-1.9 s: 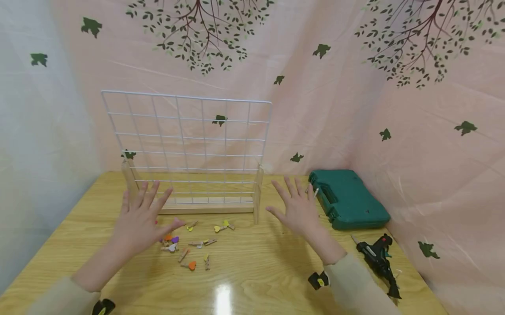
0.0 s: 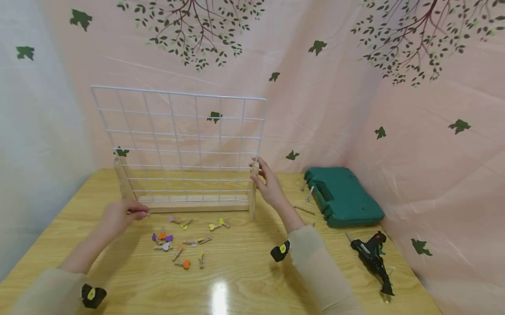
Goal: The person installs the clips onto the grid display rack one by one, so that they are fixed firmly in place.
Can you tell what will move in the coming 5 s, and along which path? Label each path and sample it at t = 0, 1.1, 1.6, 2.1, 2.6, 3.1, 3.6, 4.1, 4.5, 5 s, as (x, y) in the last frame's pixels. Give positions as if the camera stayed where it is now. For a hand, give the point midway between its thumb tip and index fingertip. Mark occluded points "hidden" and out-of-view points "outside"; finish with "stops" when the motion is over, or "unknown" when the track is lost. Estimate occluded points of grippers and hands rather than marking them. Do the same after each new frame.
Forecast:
hot pink heart clip: (144, 214) (106, 155) stops
purple heart clip: (155, 238) (155, 238) (155, 238) (155, 238) (157, 239) (150, 214) (109, 157) (101, 139) (106, 141) (105, 142)
left hand: (148, 212) (103, 150) (116, 162) (158, 229) (162, 241) (151, 215) (106, 157) (96, 139) (103, 140) (117, 159)

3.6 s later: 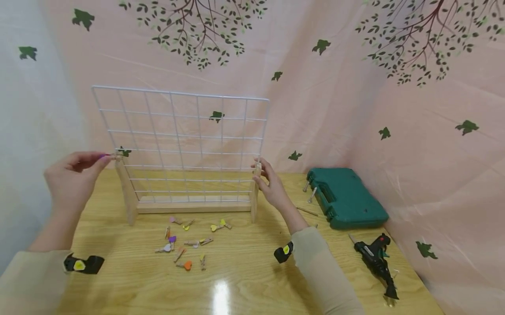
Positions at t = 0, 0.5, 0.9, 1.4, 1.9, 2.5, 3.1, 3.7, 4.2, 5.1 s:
purple heart clip: (110, 157) (102, 139) (108, 141) stops
white heart clip: (165, 249) (165, 249) (165, 249) (165, 249) (165, 249) (167, 245) (158, 230) (116, 158) (91, 127) (98, 123)
left hand: (108, 157) (97, 138) (105, 139) (118, 158) (163, 220) (171, 247) (160, 232) (117, 164) (79, 122) (91, 117)

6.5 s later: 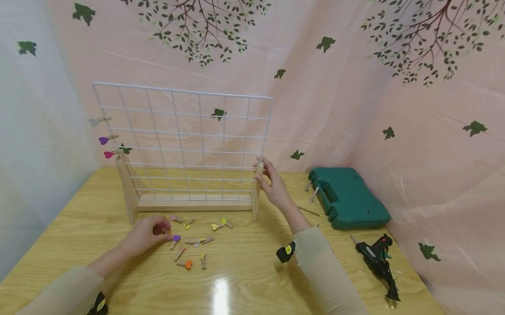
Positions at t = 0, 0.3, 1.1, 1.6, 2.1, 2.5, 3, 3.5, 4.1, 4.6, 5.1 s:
orange heart clip: (168, 231) (169, 231) (129, 155) (79, 105) (89, 100) stops
purple heart clip: (176, 241) (176, 241) (176, 241) (176, 241) (176, 241) (176, 241) (176, 241) (176, 241) (176, 241) (168, 215) (129, 128)
left hand: (172, 234) (171, 233) (125, 153) (70, 101) (79, 93) (74, 99) (141, 169) (179, 230) (180, 240) (173, 212) (128, 122)

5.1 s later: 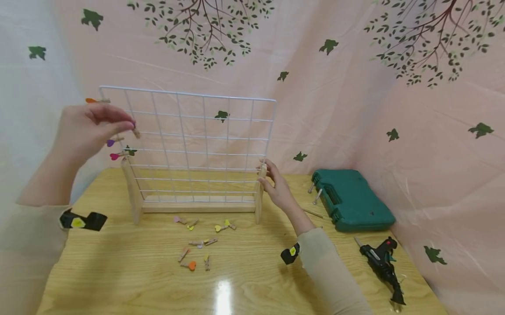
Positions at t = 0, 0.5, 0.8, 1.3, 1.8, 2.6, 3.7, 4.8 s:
purple heart clip: (135, 129) (111, 75) (117, 82) stops
orange heart clip: (185, 255) (185, 255) (185, 255) (185, 255) (185, 255) (187, 250) (174, 195) (138, 79)
left hand: (133, 124) (107, 62) (115, 68) (118, 71) (173, 158) (192, 251) (180, 191) (134, 68)

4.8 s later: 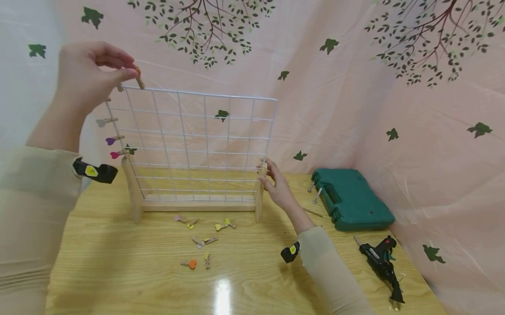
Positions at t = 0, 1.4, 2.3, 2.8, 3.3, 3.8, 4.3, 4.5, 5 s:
orange heart clip: (190, 264) (190, 264) (193, 264) (187, 259) (182, 213) (167, 123) (164, 82) (167, 84) (168, 85)
left hand: (135, 67) (170, 132) (198, 266) (193, 265) (189, 212) (167, 114) (163, 70) (168, 73) (170, 76)

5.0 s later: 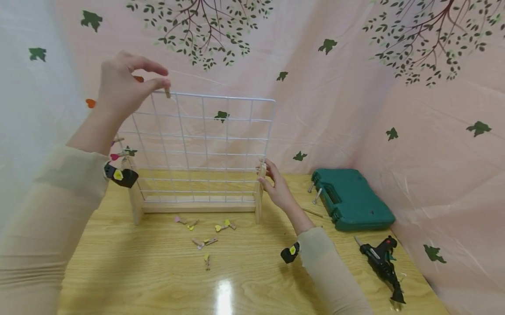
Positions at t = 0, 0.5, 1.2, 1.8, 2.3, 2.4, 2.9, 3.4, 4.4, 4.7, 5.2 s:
light pink heart clip: (181, 220) (181, 220) (178, 223) (176, 225) (177, 223) (177, 220) (185, 189) (180, 113) (192, 89) stops
left hand: (168, 77) (188, 132) (191, 217) (180, 226) (179, 222) (180, 220) (185, 186) (181, 105) (196, 79) (177, 67) (137, 121)

